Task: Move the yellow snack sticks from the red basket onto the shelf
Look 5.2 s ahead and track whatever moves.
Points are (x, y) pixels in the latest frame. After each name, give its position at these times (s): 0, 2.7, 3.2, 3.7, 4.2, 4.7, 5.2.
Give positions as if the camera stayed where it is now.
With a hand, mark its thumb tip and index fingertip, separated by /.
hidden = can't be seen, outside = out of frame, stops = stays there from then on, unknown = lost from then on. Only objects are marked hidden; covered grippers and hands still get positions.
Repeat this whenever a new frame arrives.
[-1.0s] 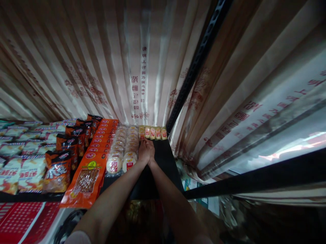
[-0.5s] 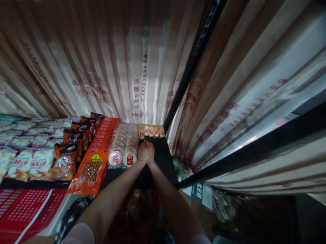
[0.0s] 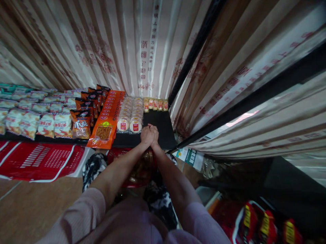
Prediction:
yellow snack stick packet: hidden (139, 169) (138, 167) (139, 163) (140, 159) (144, 155) (146, 149)
left hand: (151, 128)/(151, 129) (140, 176)/(140, 169) (139, 171)/(137, 167) (139, 169)/(136, 166) (140, 165)/(137, 162) (141, 162)/(142, 159) (143, 156)/(144, 152)
right hand: (148, 129)/(145, 126) (139, 170)/(138, 163) (143, 169)/(138, 159) (143, 165)/(141, 155) (142, 163)/(142, 154) (146, 158)/(147, 151) (149, 152)/(149, 150)

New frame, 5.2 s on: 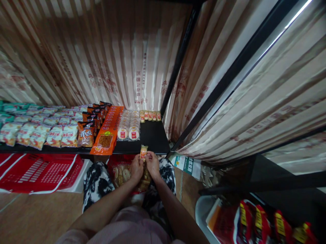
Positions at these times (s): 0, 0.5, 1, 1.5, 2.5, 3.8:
yellow snack stick packet: (144, 152) (146, 147) (148, 142) (149, 138) (149, 129) (148, 119)
left hand: (141, 159)/(142, 156) (142, 153)/(143, 150) (143, 147)/(145, 144) (144, 142)/(146, 140) (147, 131)/(148, 130) (148, 120)/(149, 121)
right hand: (146, 156)/(146, 154) (148, 152)/(148, 148) (150, 147)/(150, 143) (150, 144)/(150, 139) (151, 135)/(151, 131) (150, 124)/(149, 121)

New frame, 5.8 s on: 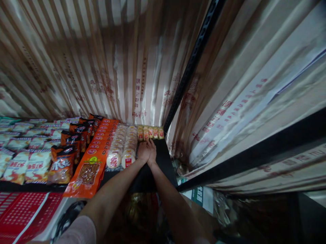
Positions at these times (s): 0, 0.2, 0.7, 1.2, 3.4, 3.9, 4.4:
left hand: (150, 146)/(151, 142) (147, 149)/(149, 149) (145, 163)/(147, 162) (142, 178)/(144, 177) (130, 232)/(132, 232) (128, 230)/(129, 222) (130, 225)/(131, 216)

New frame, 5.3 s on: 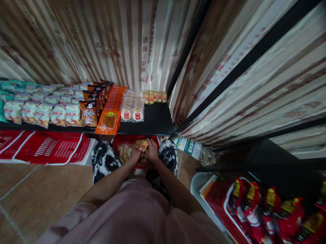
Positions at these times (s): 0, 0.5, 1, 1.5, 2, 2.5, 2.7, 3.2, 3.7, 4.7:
yellow snack stick packet: (144, 146) (146, 142) (147, 140) (150, 133) (152, 128) (155, 122) (156, 121) (155, 119) (156, 116) (158, 106)
left hand: (142, 151)/(140, 148) (145, 149)/(142, 146) (147, 148)/(144, 145) (150, 141)/(149, 140) (152, 134)/(150, 134) (151, 129)/(152, 129) (152, 128)/(152, 128) (152, 126)/(153, 123) (152, 123)/(153, 120) (155, 111)/(155, 110)
right hand: (147, 149)/(148, 139) (149, 147)/(152, 136) (151, 143)/(152, 134) (153, 136)/(151, 132) (155, 131)/(154, 126) (157, 127)/(157, 122) (157, 127)/(157, 121) (158, 125)/(157, 120) (157, 122)/(157, 117) unknown

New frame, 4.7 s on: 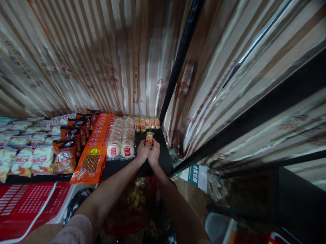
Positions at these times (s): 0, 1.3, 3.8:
yellow snack stick packet: (149, 138) (150, 127) (147, 128)
left hand: (147, 144)/(146, 141) (149, 133)/(150, 131) (145, 149)/(148, 149)

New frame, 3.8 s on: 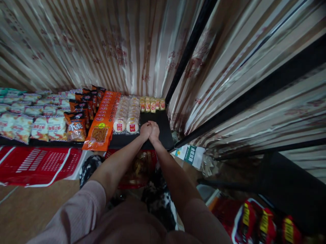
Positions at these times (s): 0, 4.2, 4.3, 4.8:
left hand: (150, 127)/(152, 127) (139, 159)/(139, 157) (138, 160)/(138, 157) (136, 158)/(138, 157)
right hand: (150, 126)/(147, 123) (139, 157)/(138, 157) stops

